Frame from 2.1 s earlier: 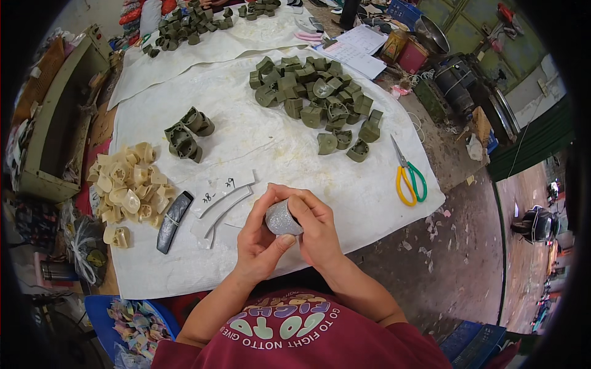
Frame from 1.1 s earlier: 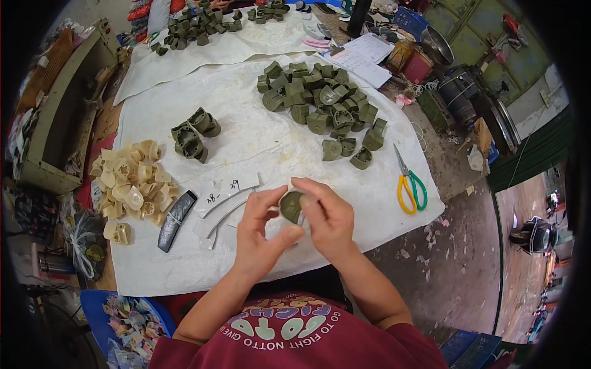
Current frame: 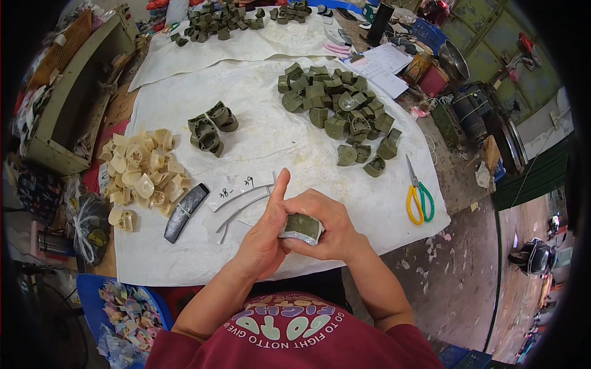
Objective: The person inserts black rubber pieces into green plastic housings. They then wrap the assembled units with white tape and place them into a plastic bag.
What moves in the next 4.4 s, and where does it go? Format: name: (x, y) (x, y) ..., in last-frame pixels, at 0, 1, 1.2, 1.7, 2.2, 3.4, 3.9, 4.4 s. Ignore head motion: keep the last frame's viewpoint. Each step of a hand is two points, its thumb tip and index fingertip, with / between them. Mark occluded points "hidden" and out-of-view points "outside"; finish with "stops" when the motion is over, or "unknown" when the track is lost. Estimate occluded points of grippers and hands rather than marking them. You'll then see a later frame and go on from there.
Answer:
green heel block covered in silver glitter wrap: (302, 228) (291, 223) (265, 220) (135, 245) stops
olive green plastic heel block: (375, 166) (375, 166) (375, 166) (375, 166) (375, 166) (375, 166) (377, 164) (337, 183)
curved silver glitter wrapping strip: (251, 216) (251, 216) (251, 216) (251, 216) (266, 240) (268, 207) (393, 222) (404, 221)
left hand: (272, 202)/(286, 177) (277, 203)/(292, 187) (249, 205)/(266, 197) (142, 240)/(125, 231) (265, 250)/(266, 243) (245, 216)/(251, 210) (378, 177)/(371, 160) (336, 191)/(339, 173)
right hand: (287, 242)/(285, 208) (296, 204)/(279, 190) (273, 220)/(266, 201) (278, 250)/(278, 244) (279, 245)/(279, 243) (295, 257)/(288, 245) (404, 216)/(401, 205) (405, 216)/(404, 203)

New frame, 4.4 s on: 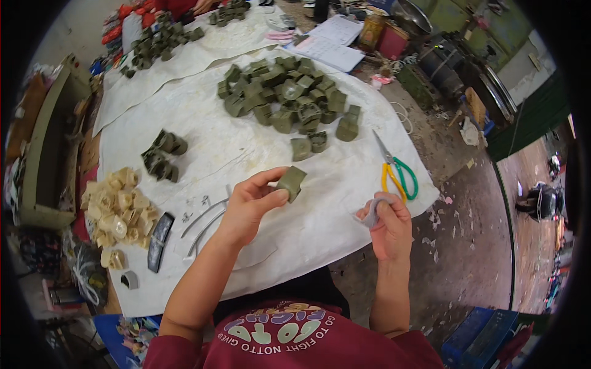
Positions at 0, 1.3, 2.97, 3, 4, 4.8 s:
olive green plastic heel block: (291, 183) (245, 236) (260, 251) (260, 251) (272, 242) (272, 256)
curved silver glitter wrapping strip: (372, 211) (234, 255) (276, 232) (276, 232) (278, 236) (273, 259)
left hand: (288, 193)/(290, 171) (232, 239)/(243, 212) (269, 264)/(231, 208) (270, 265)/(232, 208) (273, 265)/(261, 228) (276, 275)/(269, 241)
right hand: (376, 203)/(373, 188) (261, 241)/(246, 208) (290, 237)/(278, 230) (289, 237)/(278, 231) (287, 234)/(283, 222) (286, 239)/(279, 228)

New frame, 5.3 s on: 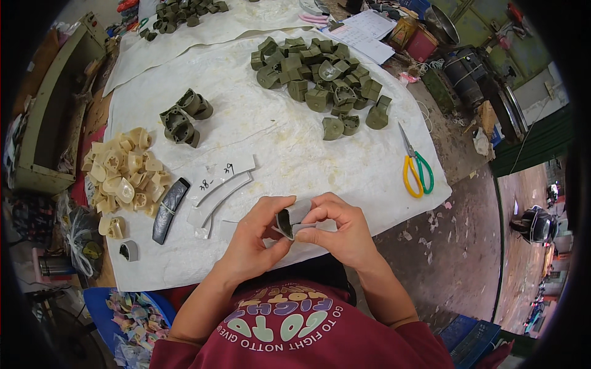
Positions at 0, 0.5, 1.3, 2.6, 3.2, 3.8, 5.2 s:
olive green plastic heel block: (289, 222) (291, 223) (292, 224) (293, 203) (286, 202) (284, 203) (289, 204)
curved silver glitter wrapping strip: (299, 218) (297, 220) (288, 224) (285, 209) (281, 204) (274, 206) (293, 214)
left hand: (287, 239)/(295, 199) (283, 241)/(296, 199) (275, 217)/(287, 191) (302, 226)/(292, 175) (300, 229)/(272, 171) (290, 228)/(258, 167) (279, 233)/(270, 165)
right hand: (301, 236)/(305, 226) (297, 229)/(310, 202) (303, 212)/(298, 197) (291, 194)/(283, 180) (301, 192)/(283, 175) (295, 199)/(280, 177) (283, 233)/(277, 183)

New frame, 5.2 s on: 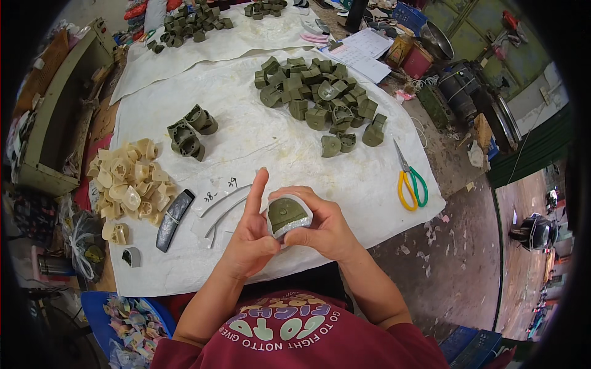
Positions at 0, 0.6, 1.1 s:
olive green plastic heel block: (288, 216) (288, 228) (279, 219)
curved silver glitter wrapping strip: (292, 225) (288, 239) (281, 223)
left hand: (278, 241)/(271, 179) (270, 230)/(271, 183) (264, 220)/(254, 175)
right hand: (282, 242)/(277, 196) (274, 255)/(263, 212) (278, 235)/(269, 189)

